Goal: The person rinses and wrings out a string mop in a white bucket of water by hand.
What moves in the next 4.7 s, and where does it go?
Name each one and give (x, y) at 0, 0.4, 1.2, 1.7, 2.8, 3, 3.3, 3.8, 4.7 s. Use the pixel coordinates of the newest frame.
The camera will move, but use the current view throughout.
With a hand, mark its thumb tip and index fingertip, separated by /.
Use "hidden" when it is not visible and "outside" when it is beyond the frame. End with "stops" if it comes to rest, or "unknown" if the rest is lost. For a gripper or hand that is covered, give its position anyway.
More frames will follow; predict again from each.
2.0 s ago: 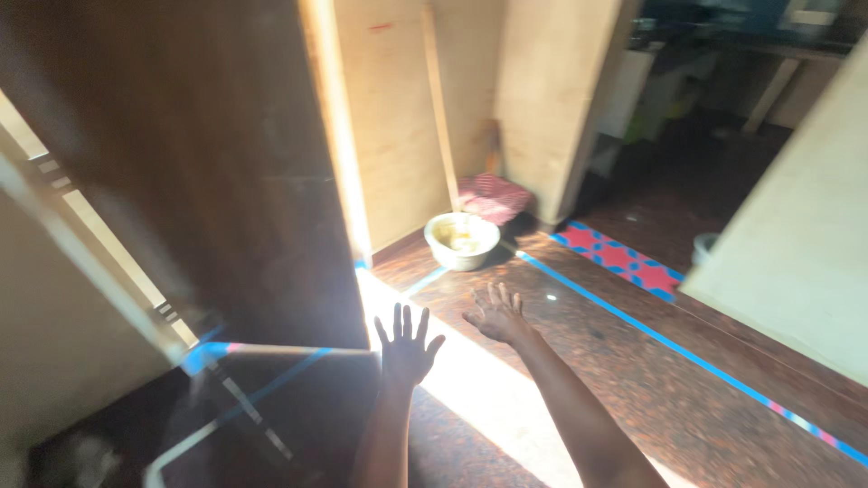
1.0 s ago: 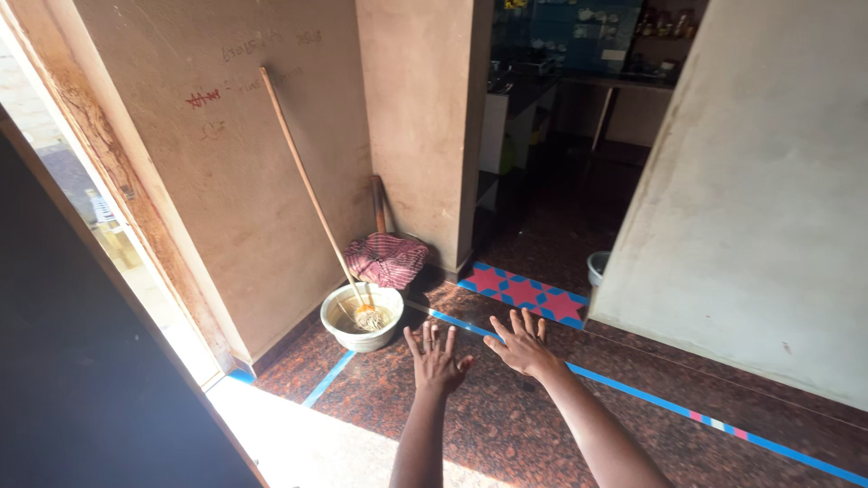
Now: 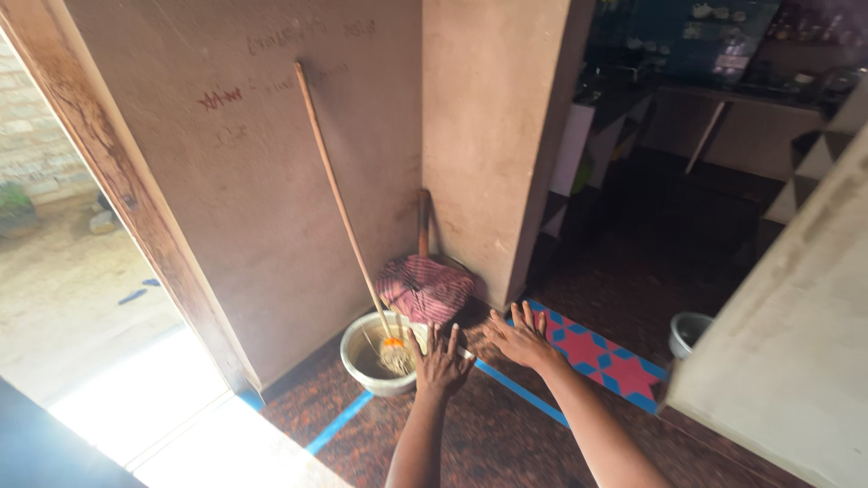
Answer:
string mop with wooden handle and orange clamp: (392, 340) (392, 340) (392, 340) (392, 340) (381, 329) (383, 325) (386, 331) (370, 319) (390, 339)
left hand: (473, 356)/(454, 322) (447, 321)/(431, 294) (378, 293)/(368, 280) (384, 326)/(368, 309) (402, 366)/(385, 352) (393, 375)/(372, 354) (397, 364)/(394, 371) (380, 368)/(370, 348) (396, 368)/(378, 351)
right hand: (486, 332)/(493, 310) (451, 301)/(459, 282) (385, 290)/(391, 276) (385, 329)/(391, 312) (379, 323)/(385, 329) (381, 312)/(388, 321) (387, 291)/(391, 303) (390, 294)/(391, 303) (396, 329)/(399, 331)

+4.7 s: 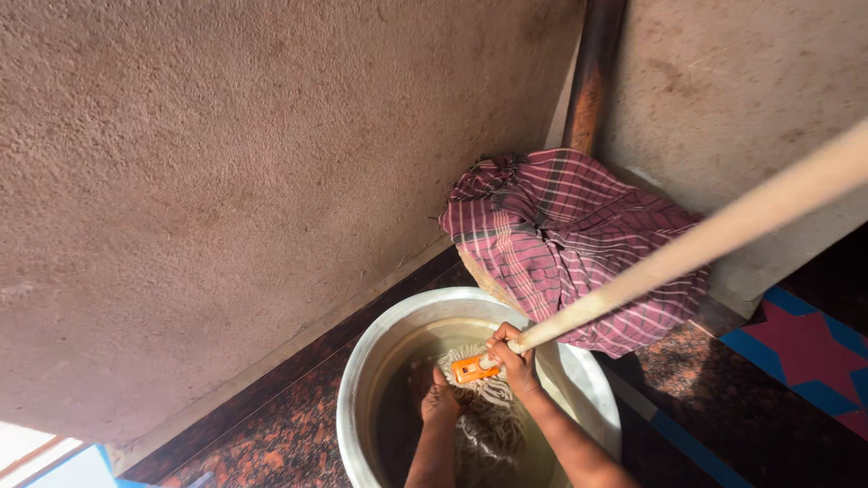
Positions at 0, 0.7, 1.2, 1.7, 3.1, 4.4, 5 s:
string mop with wooden handle and orange clamp: (476, 367) (488, 384) (577, 414) outside (482, 442) (553, 404) (476, 402)
left hand: (467, 410)/(428, 362) (459, 389)/(446, 368) (543, 387)/(481, 321) (450, 364)/(452, 341) (444, 410)/(439, 385) (467, 364)/(427, 297) (430, 380)/(420, 345)
right hand: (493, 341)/(501, 349) (508, 298)/(518, 313) (759, 203)/(758, 257) (855, 246)/(816, 286) (473, 379)/(477, 382) (780, 261)/(692, 288) (549, 315)/(549, 326)

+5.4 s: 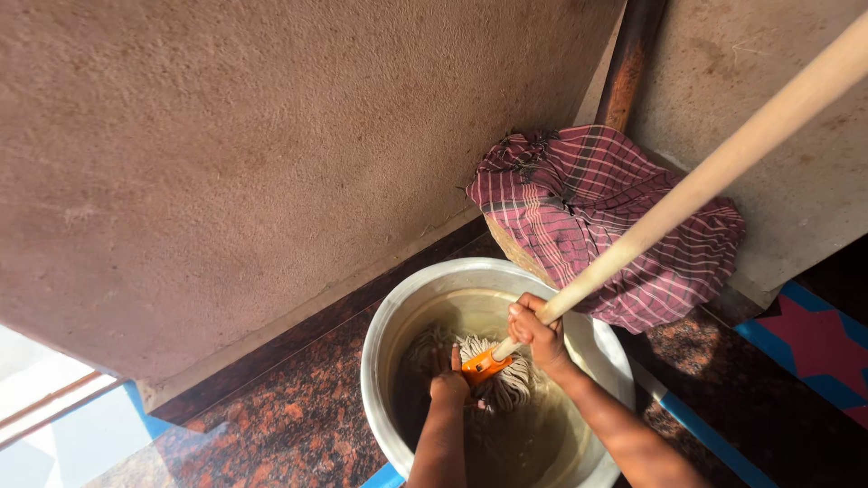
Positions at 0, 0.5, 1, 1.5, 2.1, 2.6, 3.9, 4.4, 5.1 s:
string mop with wooden handle and orange clamp: (486, 363) (481, 361) (486, 358) (529, 379) (523, 365) (514, 380) (511, 385) (531, 396) (527, 394)
left hand: (463, 380)/(450, 342) (461, 381)/(448, 346) (451, 361)/(442, 372) (462, 366)/(477, 381) (472, 348)/(479, 360) (471, 359)/(464, 362) (468, 326)/(485, 333) (490, 352)/(486, 326) (470, 361)/(463, 337)
right hand: (515, 307)/(517, 322) (504, 312)/(507, 320) (584, 346)/(579, 339) (740, 365)/(741, 377) (761, 365)/(842, 389) (649, 403)/(663, 425) (526, 384)/(513, 380) (547, 367)/(506, 387) (545, 337)/(525, 347)

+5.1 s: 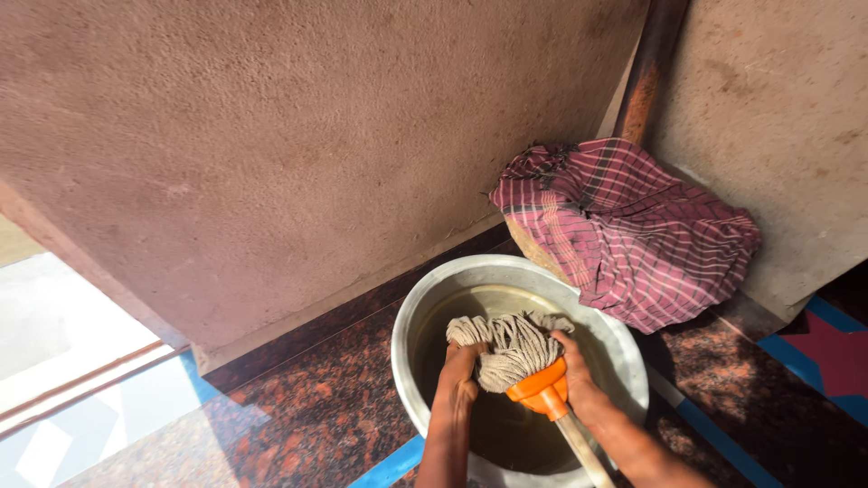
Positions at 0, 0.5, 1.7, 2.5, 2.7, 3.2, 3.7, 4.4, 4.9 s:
string mop with wooden handle and orange clamp: (538, 385) (548, 397) (558, 449) (573, 448) (574, 441) (584, 462) (575, 466) (566, 463) (557, 463)
left hand: (484, 350)/(479, 329) (498, 334)/(508, 334) (483, 268)/(499, 273) (454, 324)/(459, 326) (470, 333)/(470, 337) (521, 345)/(516, 340) (470, 333)/(466, 341) (489, 328)/(484, 346) (496, 323)/(486, 347)
right hand: (556, 332)/(537, 342) (562, 330)/(547, 325) (559, 330)/(522, 349) (584, 369)/(560, 379) (590, 365)/(559, 365) (596, 381)/(553, 374) (591, 386)/(548, 373) (574, 381)/(541, 376) (571, 373)/(543, 360)

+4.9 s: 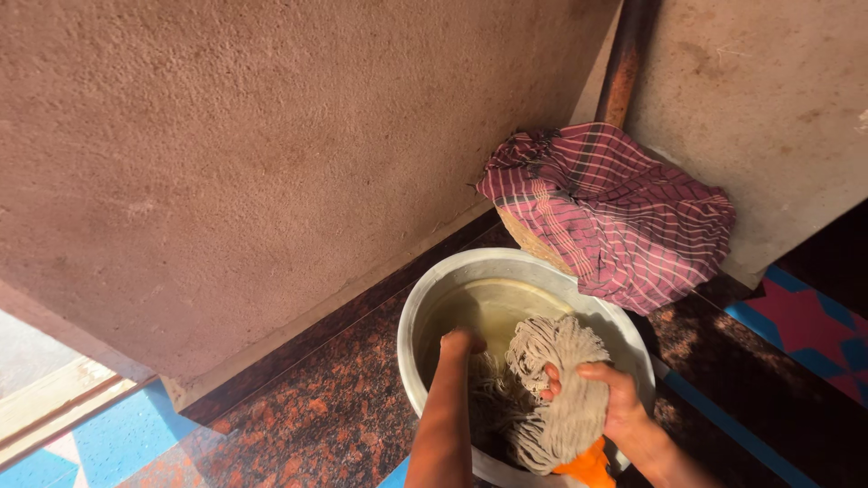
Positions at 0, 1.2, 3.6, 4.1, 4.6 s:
string mop with wooden handle and orange clamp: (583, 458) (549, 446) (522, 479) (529, 442) (528, 470)
left hand: (492, 319)/(482, 344) (547, 303)/(560, 321) unknown
right hand: (587, 366)/(554, 355) (544, 351)/(521, 352) (544, 340)/(531, 338) (569, 318)/(555, 320) (556, 327)/(536, 338)

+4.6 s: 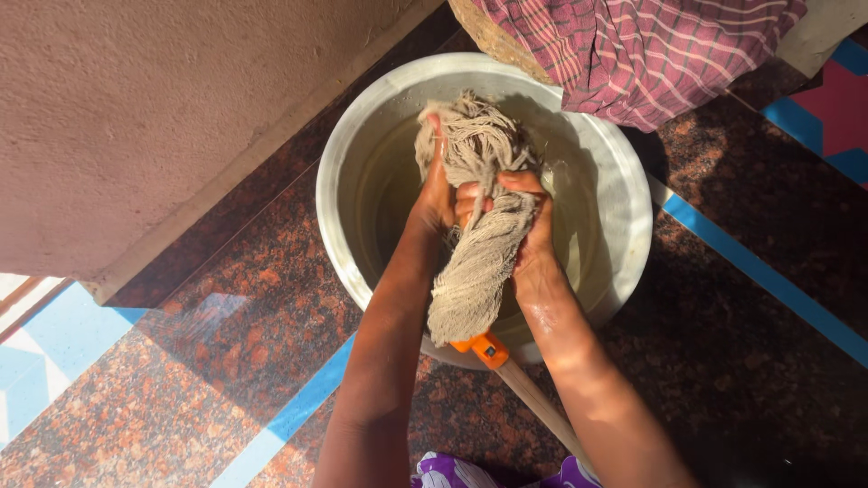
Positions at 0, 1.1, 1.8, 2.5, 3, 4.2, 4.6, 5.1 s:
string mop with wooden handle and orange clamp: (479, 343) (472, 326) (476, 323) (499, 325) (500, 336) (503, 340) (499, 335) (502, 331)
left hand: (436, 126)/(491, 149) (518, 152)/(505, 134) (499, 148)/(476, 131) (465, 82)/(461, 110) (424, 129)/(465, 142) (486, 134)/(479, 122) (487, 130)/(474, 110) (415, 92)/(412, 89)
right hand: (512, 171)/(485, 189) (464, 179)/(465, 171) (485, 187)/(469, 167) (500, 203)/(466, 166) (491, 139)/(448, 140) (451, 180)/(456, 162) (455, 186)/(454, 169) (488, 227)/(457, 217)

